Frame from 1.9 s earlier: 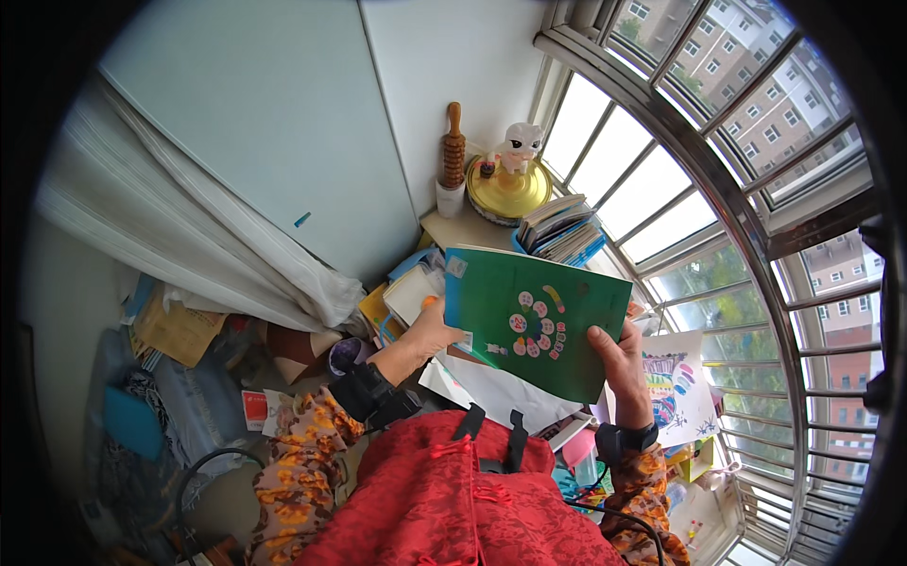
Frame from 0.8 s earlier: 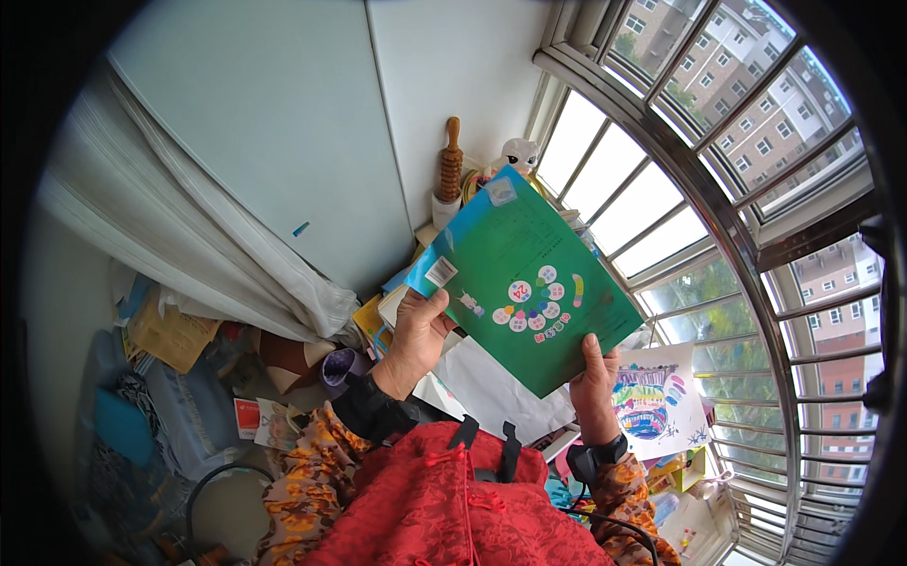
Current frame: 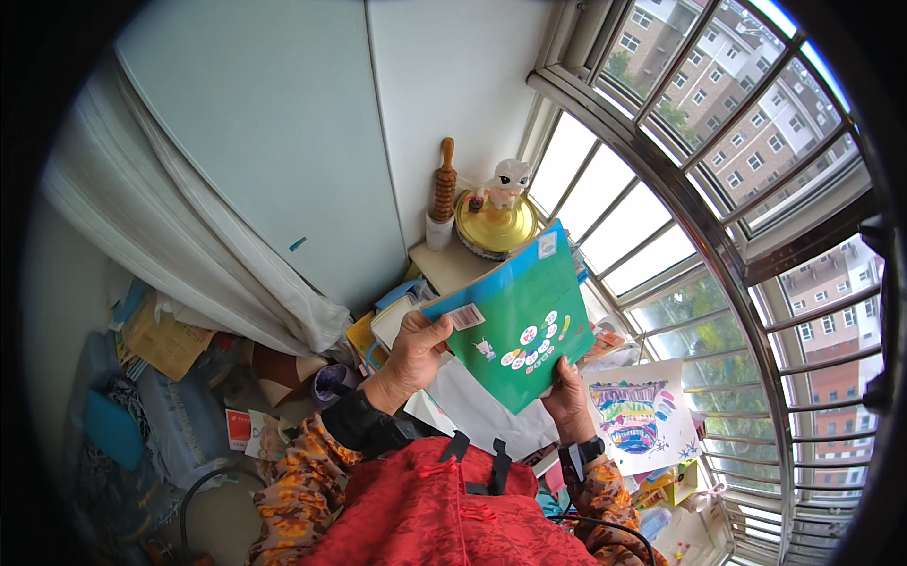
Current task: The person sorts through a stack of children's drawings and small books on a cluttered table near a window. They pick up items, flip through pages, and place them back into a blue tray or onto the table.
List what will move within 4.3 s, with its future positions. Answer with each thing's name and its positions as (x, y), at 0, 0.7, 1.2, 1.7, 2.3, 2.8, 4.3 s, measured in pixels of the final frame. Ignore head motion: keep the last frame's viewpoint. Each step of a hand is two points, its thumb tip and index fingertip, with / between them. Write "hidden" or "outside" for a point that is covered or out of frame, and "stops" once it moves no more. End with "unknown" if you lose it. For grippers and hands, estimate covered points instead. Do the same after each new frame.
green picture book with blue edge: (517, 318) (519, 333) (476, 374) (489, 364) (491, 350) (501, 351) (530, 353)
left hand: (451, 317)/(469, 306) (438, 340)/(453, 322) (408, 376)/(416, 362) (404, 330)/(414, 336) (413, 295)/(431, 315) (433, 300)/(442, 322) (491, 344)/(497, 342)
right hand: (565, 358)/(549, 340) (577, 365)/(571, 350) (532, 395)/(522, 385) (537, 386)/(527, 383) (539, 374)/(530, 369) (527, 396)/(522, 382) (550, 399)/(545, 386)

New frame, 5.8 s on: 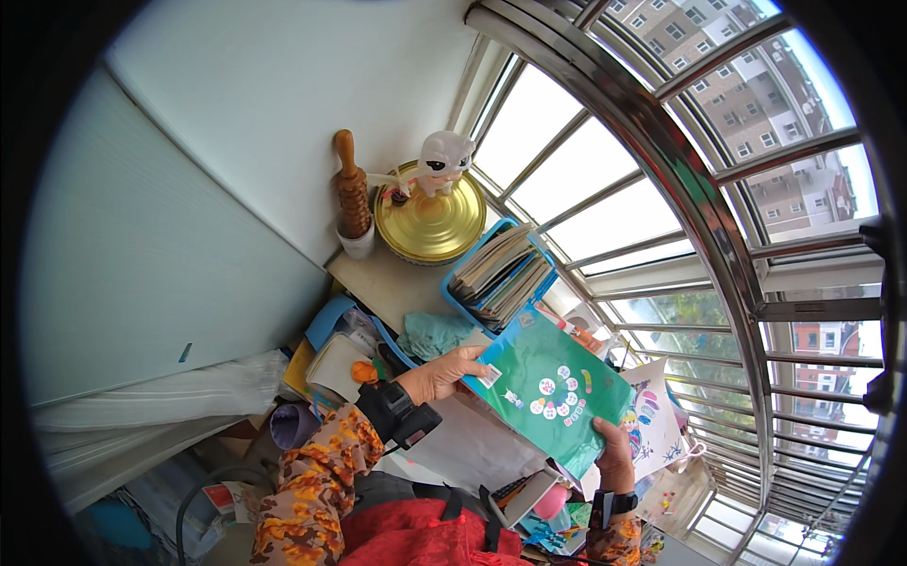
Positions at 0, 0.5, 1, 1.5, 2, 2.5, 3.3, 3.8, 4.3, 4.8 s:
green picture book with blue edge: (550, 389) (548, 371) (548, 310) (537, 234) (520, 247) (517, 240) (525, 236) (535, 263) (521, 256) (510, 258)
left hand: (490, 368)/(503, 359) (483, 351)/(495, 340) (477, 285)/(481, 278) (465, 246)/(467, 238) (482, 236)/(486, 227) (492, 258)/(495, 240) (489, 248)/(492, 249) (491, 277)/(504, 271) (484, 293)/(492, 273) (480, 292)/(480, 284)
right hand: (595, 421)/(591, 398) (590, 414)/(590, 389) (587, 353)/(591, 325) (595, 276)/(591, 257) (586, 254)/(572, 235) (572, 232)/(556, 215) (584, 234)/(567, 228) (591, 245)/(568, 240) (581, 240)/(566, 236) (563, 231)/(551, 241)

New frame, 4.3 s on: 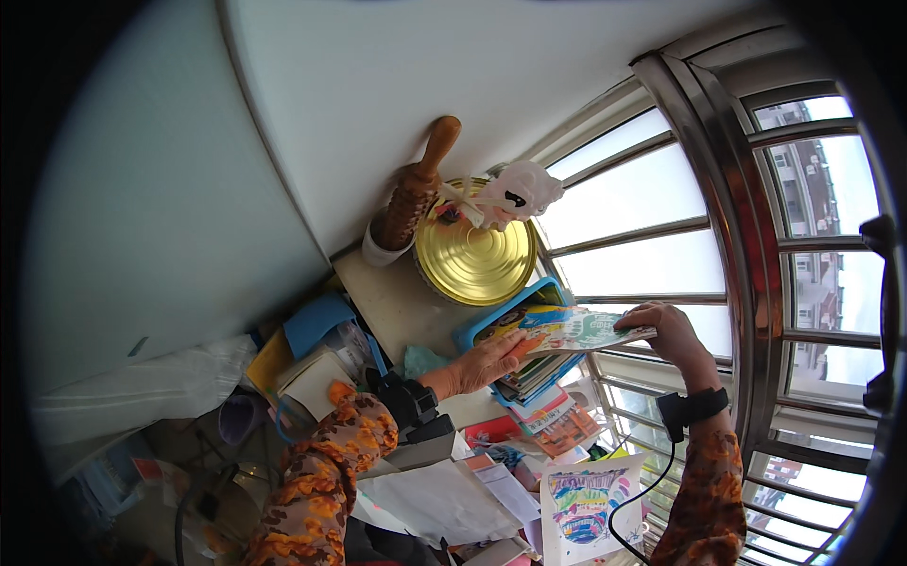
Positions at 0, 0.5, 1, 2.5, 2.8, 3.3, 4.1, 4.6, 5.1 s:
green picture book with blue edge: (567, 331) (550, 326) (533, 317) stops
crumpled gray-white wipe: hidden hidden hidden (549, 477) (455, 530) (487, 530) (460, 525) (437, 500) (446, 512)
left hand: (517, 360)/(523, 333) (501, 347)/(500, 336) (498, 343)/(497, 334) (507, 330)/(493, 308) (452, 352)/(449, 339) (407, 476)/(420, 444) (402, 447)/(408, 423) (387, 435)/(391, 425) (376, 431)/(379, 426)
right hand: (632, 334)/(620, 325) (613, 317)/(597, 322) (575, 315)/(564, 317) (591, 453)/(562, 451) (458, 536)/(452, 525) (490, 529)/(496, 514) (451, 546)/(457, 526) (438, 526)/(432, 517) (562, 452)/(575, 446)

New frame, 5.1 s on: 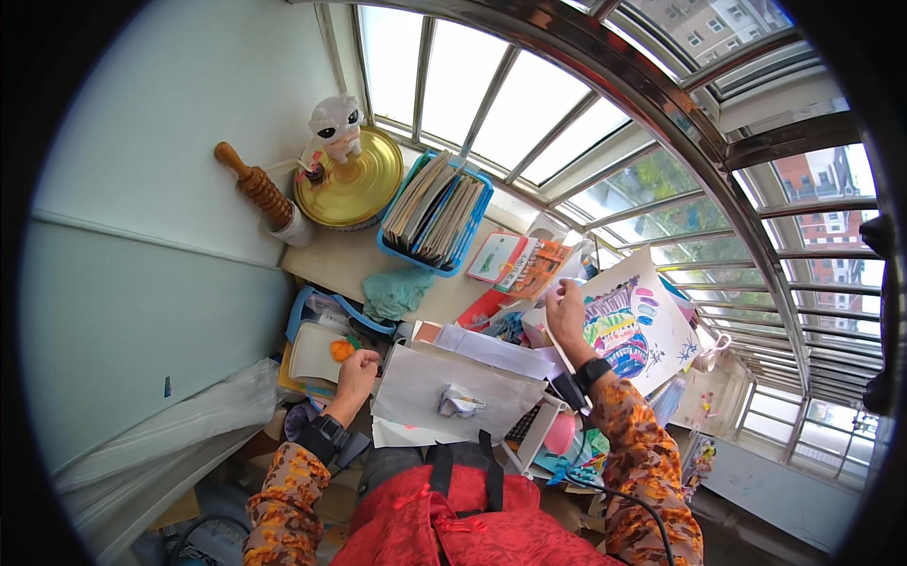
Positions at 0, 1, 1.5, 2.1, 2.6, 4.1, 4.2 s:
orange and white book: (533, 267) (536, 264) (566, 275) (550, 256) (431, 187) (417, 202) (417, 201)
left hand: (373, 364)/(375, 359) (363, 345)/(370, 339) (382, 267)/(367, 243) (427, 238)/(407, 205) (426, 257)/(412, 226) (417, 266)/(407, 241) (415, 263)/(406, 240)
right hand: (549, 292)/(562, 281) (549, 265)/(551, 267) (606, 292)/(604, 287) (617, 280)/(614, 260) (490, 166)/(496, 143) (420, 180)/(427, 174) (418, 180)/(426, 175)

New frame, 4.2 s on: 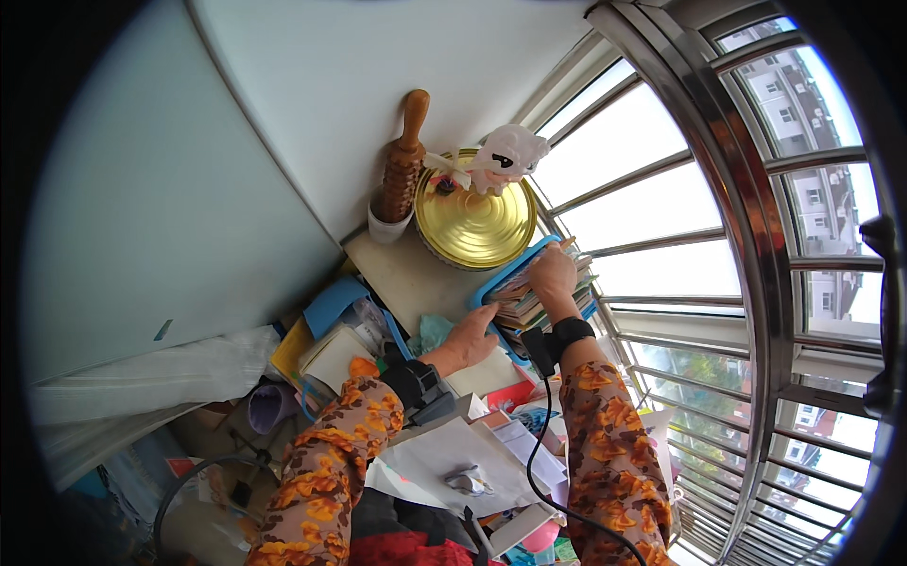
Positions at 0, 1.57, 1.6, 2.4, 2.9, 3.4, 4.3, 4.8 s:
orange and white book: (531, 279) (551, 261) (556, 260) (627, 381) (613, 375) (609, 361) (591, 335) (557, 299)
left hand: (495, 334)/(494, 305) (522, 280)/(518, 279) (528, 279)/(523, 279) (536, 314)/(532, 254) (524, 288)/(522, 250) (507, 314)/(505, 303) (493, 340)/(514, 320) (489, 353)/(510, 324)
right hand: (539, 258)/(546, 256) (562, 292)/(558, 285) (564, 290)/(560, 283) (651, 416)/(652, 399) (641, 412)/(642, 394) (638, 394)/(639, 378) (629, 353)/(624, 340) (580, 294)/(581, 288)

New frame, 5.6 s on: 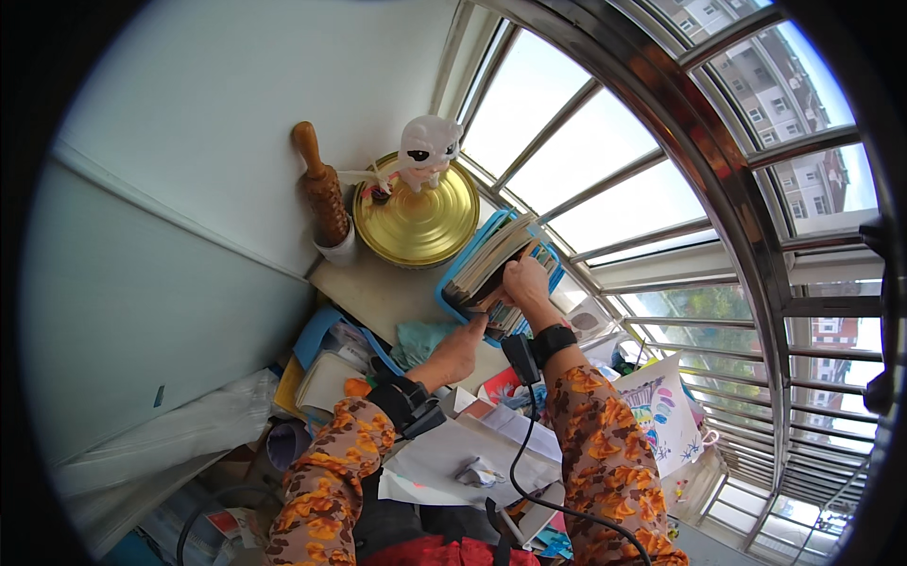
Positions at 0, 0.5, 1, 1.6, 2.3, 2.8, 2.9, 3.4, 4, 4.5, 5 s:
orange and white book: (499, 283) (493, 281) (487, 277) (480, 283) (480, 283) (480, 283) (480, 283) hidden hidden hidden hidden
thick blue book: hidden hidden hidden hidden hidden hidden hidden (491, 276) (489, 271) (516, 265) (574, 285)
left hand: (469, 347)/(482, 315) (464, 288)/(462, 263) (475, 266)/(466, 245) (471, 262)/(464, 243) (463, 280)/(452, 261) (462, 278)/(452, 260) (463, 279)/(453, 260) (465, 279)/(456, 260) (465, 277)/(458, 262) (464, 278)/(456, 260) (467, 278)/(453, 256)
right hand: (510, 271)/(512, 279) (504, 264)/(507, 271) (489, 274)/(503, 264) (517, 257)/(512, 243) (509, 257)/(506, 257) (506, 261)/(504, 260) (506, 262)/(504, 261) (501, 268)/(503, 271) (503, 267)/(499, 264) (550, 255)/(544, 245) (654, 288)/(653, 276)

